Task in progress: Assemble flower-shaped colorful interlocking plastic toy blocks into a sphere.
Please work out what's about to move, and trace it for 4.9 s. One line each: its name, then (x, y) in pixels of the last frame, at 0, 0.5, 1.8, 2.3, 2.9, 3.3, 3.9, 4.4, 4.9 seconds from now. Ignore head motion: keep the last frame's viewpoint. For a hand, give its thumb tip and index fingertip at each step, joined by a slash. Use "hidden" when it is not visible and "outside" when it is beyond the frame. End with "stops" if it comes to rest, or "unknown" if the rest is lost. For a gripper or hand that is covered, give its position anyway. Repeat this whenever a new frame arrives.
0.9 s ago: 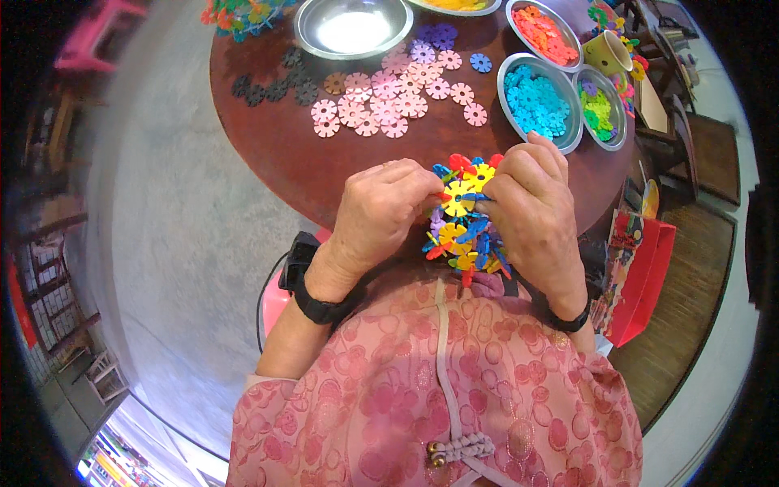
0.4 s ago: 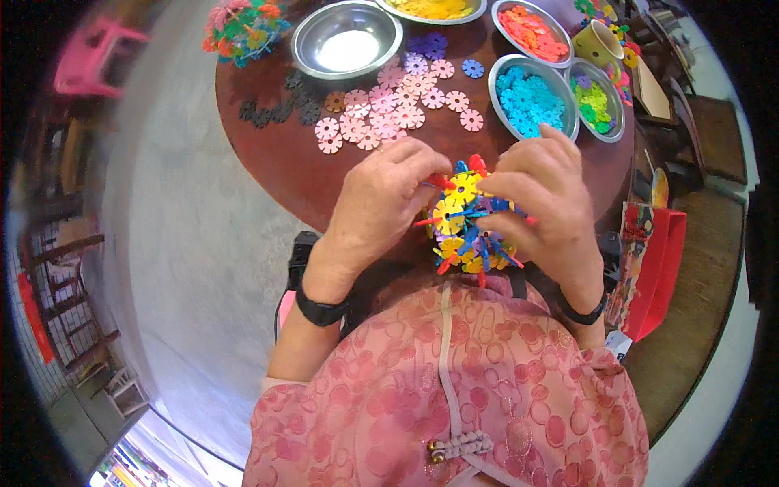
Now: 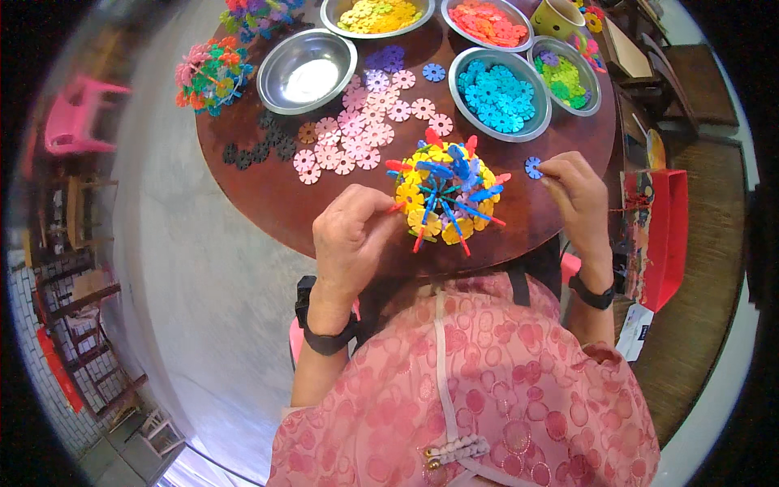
blue flower-shaped plastic block: (533, 168) (534, 171) (541, 175) (443, 189) (441, 196) (444, 192) (449, 195) (450, 198) (466, 184)
left hand: (393, 212)/(388, 203) (394, 219)/(384, 209) (392, 210)/(391, 199) (397, 203)/(395, 195) (402, 200)/(394, 193) (399, 203)/(395, 193) (404, 206)/(405, 197) (405, 205)/(412, 198) (403, 198)/(405, 189)
right hand: (543, 178)/(543, 167) (536, 174)/(534, 159) (546, 180)/(548, 163) (462, 183)/(461, 176) (461, 192)/(461, 187) (462, 191)/(462, 181) (472, 194)/(462, 184) (468, 200)/(462, 191) (481, 186)/(476, 173)

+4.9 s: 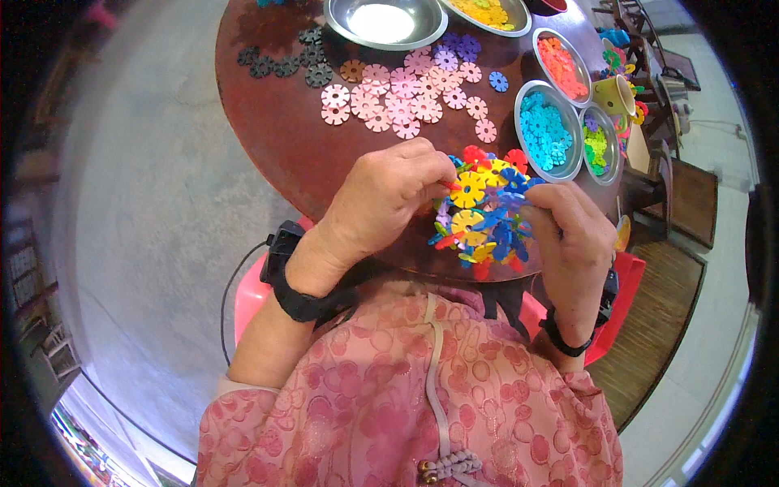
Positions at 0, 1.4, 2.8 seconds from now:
left hand: (435, 183)/(446, 176) (449, 198)/(457, 190) (470, 257)/(506, 161)
right hand: (525, 207)/(531, 194) (510, 216)/(516, 207) (469, 246)/(530, 173)

